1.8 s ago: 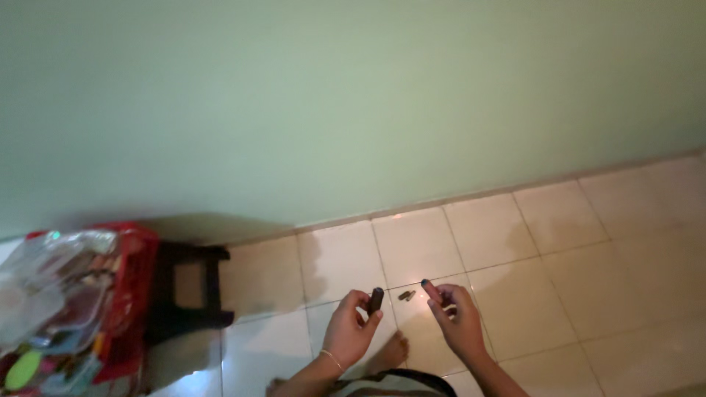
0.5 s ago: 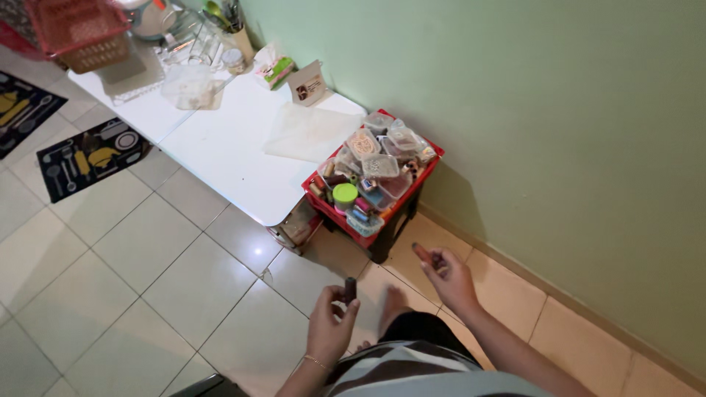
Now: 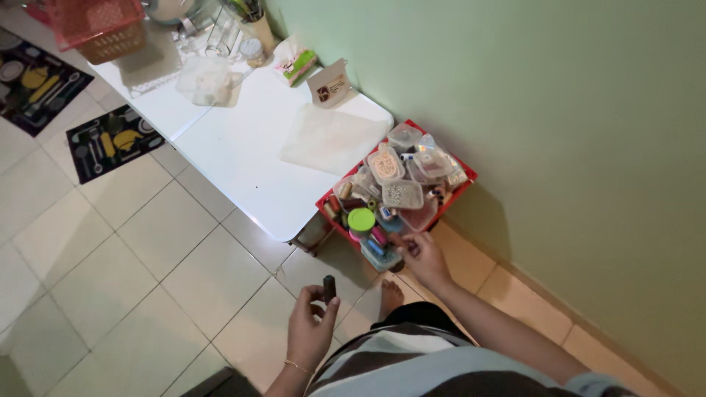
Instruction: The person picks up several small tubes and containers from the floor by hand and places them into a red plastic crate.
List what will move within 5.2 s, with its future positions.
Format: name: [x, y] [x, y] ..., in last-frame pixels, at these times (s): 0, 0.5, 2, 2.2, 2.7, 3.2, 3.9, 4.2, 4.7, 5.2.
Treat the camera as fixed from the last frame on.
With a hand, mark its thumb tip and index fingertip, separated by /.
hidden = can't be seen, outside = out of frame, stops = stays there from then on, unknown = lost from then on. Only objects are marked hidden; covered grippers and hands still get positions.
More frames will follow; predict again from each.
dark thread spool: [329, 289] [315, 224] [350, 165] [351, 163] [353, 161] hidden hidden hidden hidden hidden
orange thread spool: [398, 240] [376, 221] [383, 214] [383, 214] [383, 214] [383, 214] hidden hidden hidden hidden
left hand: [337, 301]/[326, 294] [321, 233]/[310, 228] [347, 170]/[349, 160] [347, 168]/[349, 159] [347, 165]/[346, 155] [362, 190]/[361, 180] [455, 379]/[457, 363] outside outside outside
right hand: [399, 250]/[404, 241] [376, 216]/[383, 210] [367, 207]/[379, 204] [367, 206]/[378, 201] [374, 208]/[388, 207] [397, 243]/[410, 243] outside outside outside outside

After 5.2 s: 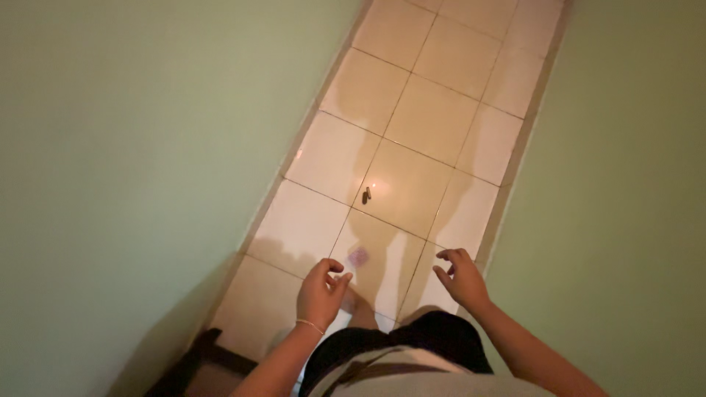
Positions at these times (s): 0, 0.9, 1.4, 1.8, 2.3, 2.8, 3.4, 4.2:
brown thread spool: [365, 197] [365, 197] [365, 197] [376, 184] [364, 186] [383, 184] [363, 192] [281, 385]
thin gold thread spool: [368, 193] [368, 193] [368, 193] [380, 184] [385, 187] [413, 186] [384, 169] [285, 290]
left hand: [351, 278]/[340, 272] [377, 188]/[367, 180] [375, 180]/[367, 166] [373, 178]/[370, 166] [363, 178]/[360, 167] [386, 168]/[374, 154] [369, 179]/[346, 168] outside
right hand: [436, 271]/[441, 258] [395, 184]/[392, 171] [382, 177]/[375, 159] [379, 175]/[376, 161] [379, 177]/[380, 164] [410, 172]/[410, 151] [386, 170]/[376, 134] [295, 361]/[244, 337]

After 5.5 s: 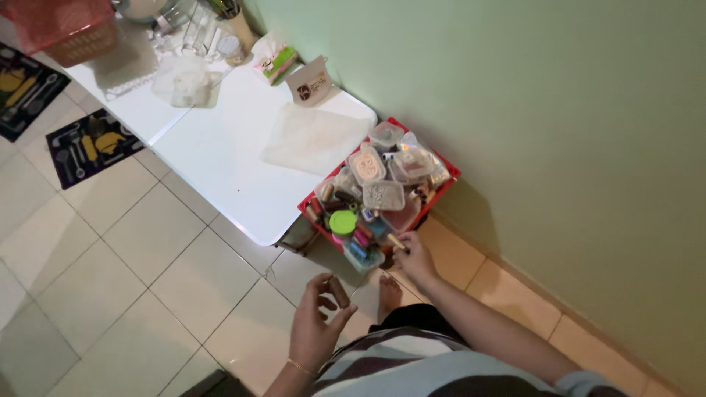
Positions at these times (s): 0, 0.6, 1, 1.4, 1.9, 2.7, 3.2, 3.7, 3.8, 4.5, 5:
brown thread spool: [339, 292] [332, 229] [328, 198] [336, 156] [368, 120] hidden hidden hidden hidden hidden hidden
thin gold thread spool: [397, 243] [411, 183] [405, 175] [405, 175] hidden hidden hidden hidden hidden hidden hidden
left hand: [355, 310]/[328, 275] [347, 240]/[324, 215] [340, 213]/[321, 184] [345, 172]/[332, 144] [370, 134]/[370, 112] [379, 126]/[390, 121] [381, 121]/[394, 110] [449, 291]/[463, 285] [454, 316]/[467, 312] [474, 370]/[479, 362] [483, 371]/[483, 357]
right hand: [395, 248]/[396, 241] [416, 185]/[415, 179] [411, 177]/[414, 172] [412, 175]/[414, 173] [428, 181]/[436, 176] [421, 199]/[433, 197] [434, 233]/[445, 231] [475, 369]/[483, 369] [475, 388]/[487, 390] outside [489, 388]/[501, 389]

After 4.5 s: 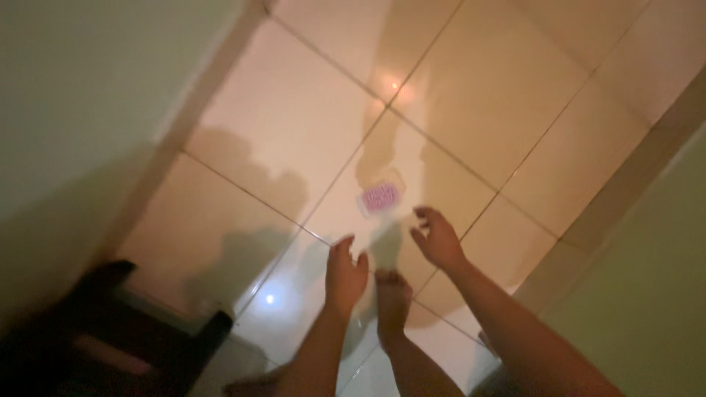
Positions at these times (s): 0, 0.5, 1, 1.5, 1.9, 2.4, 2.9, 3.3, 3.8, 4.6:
clear box of pink beads: [379, 196] [384, 180] [393, 198] outside hidden hidden outside outside hidden hidden
left hand: [363, 254]/[351, 237] [379, 193]/[362, 183] [379, 216]/[367, 200] outside unknown
right hand: [413, 231]/[418, 210] [404, 192]/[407, 167] [417, 216]/[418, 189] outside unknown

